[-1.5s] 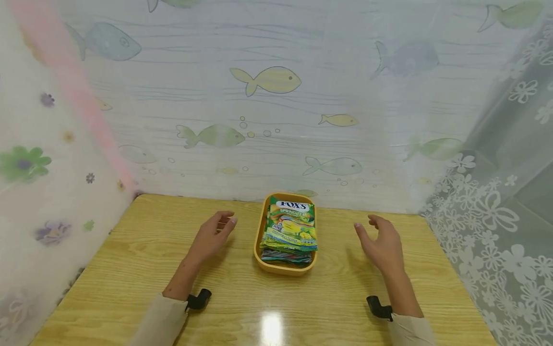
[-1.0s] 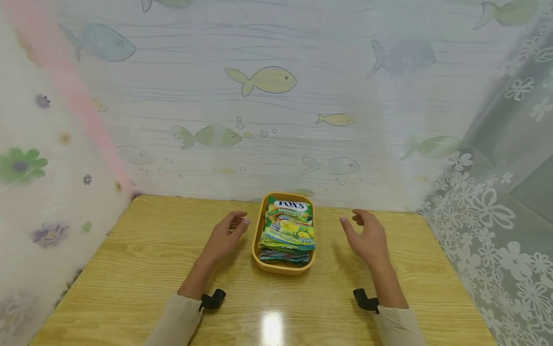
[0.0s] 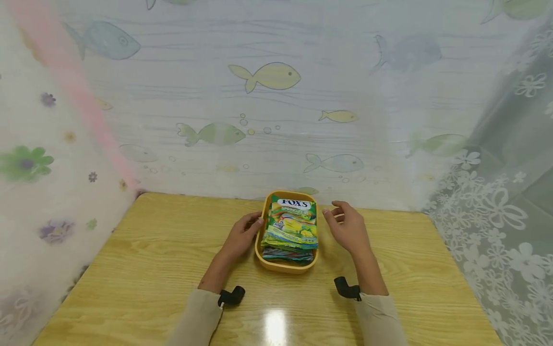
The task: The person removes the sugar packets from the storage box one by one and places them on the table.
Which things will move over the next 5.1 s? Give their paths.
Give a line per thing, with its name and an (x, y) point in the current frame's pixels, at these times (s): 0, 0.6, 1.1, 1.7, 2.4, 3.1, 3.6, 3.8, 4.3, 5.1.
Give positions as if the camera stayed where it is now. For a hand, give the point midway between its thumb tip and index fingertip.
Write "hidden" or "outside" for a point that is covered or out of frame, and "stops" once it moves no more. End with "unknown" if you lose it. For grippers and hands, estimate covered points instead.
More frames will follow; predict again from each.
green and yellow Fox's candy packet: (292, 221) (292, 221) (292, 222) (289, 224) (292, 223) (306, 214) (326, 212) (332, 212) (344, 216) (346, 220)
right hand: (325, 206) (310, 215) (308, 220) (299, 226) (301, 218) (313, 211) (328, 210) (335, 211) (349, 212) (351, 216)

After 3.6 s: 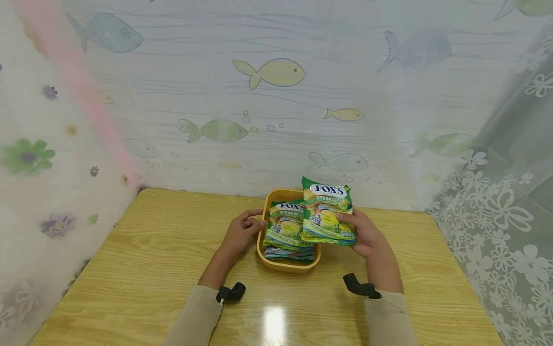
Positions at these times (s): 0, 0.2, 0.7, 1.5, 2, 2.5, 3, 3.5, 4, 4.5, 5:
green and yellow Fox's candy packet: (328, 211) (335, 212) (347, 215) (349, 220) (345, 222) (344, 225) stops
right hand: (331, 209) (337, 210) (352, 212) (353, 216) (351, 219) (349, 221) (357, 222) (362, 218) (363, 213) (350, 206) (335, 205)

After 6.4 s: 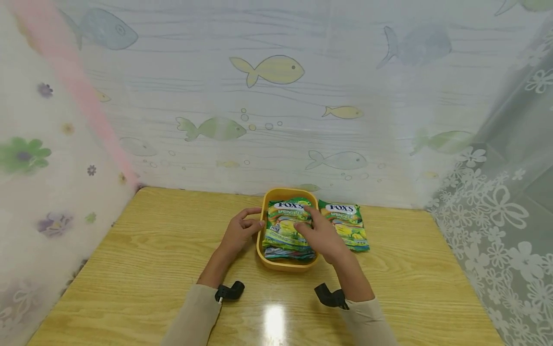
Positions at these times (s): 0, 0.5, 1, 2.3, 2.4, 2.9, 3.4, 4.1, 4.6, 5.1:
green and yellow Fox's candy packet: (289, 224) (287, 223) (287, 220) (285, 219) (285, 219) (289, 216) (296, 214) (310, 212) (320, 213) (331, 212)
right hand: (298, 214) (303, 213) (303, 214) (299, 214) (299, 214) (305, 213) (311, 210) (326, 208) (335, 210) (344, 209)

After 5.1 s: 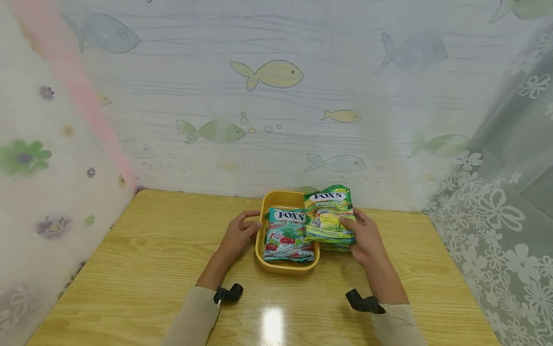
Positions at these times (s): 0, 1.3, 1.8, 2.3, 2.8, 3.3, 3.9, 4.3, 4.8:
green and yellow Fox's candy packet: (329, 214) (359, 214) (371, 215) (380, 216) (387, 219) (390, 221) (389, 225) (388, 227) (386, 228)
right hand: (342, 211) (373, 210) (384, 211) (394, 214) (401, 218) (403, 219) (405, 223) (403, 225) (402, 227)

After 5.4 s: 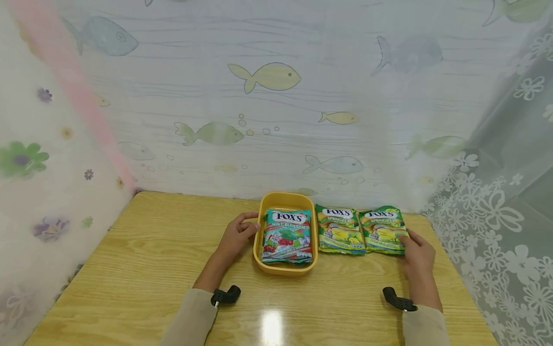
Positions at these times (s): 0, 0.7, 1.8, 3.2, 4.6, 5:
right hand: (402, 231) (410, 223) (387, 210) (339, 213) (295, 223) (288, 222)

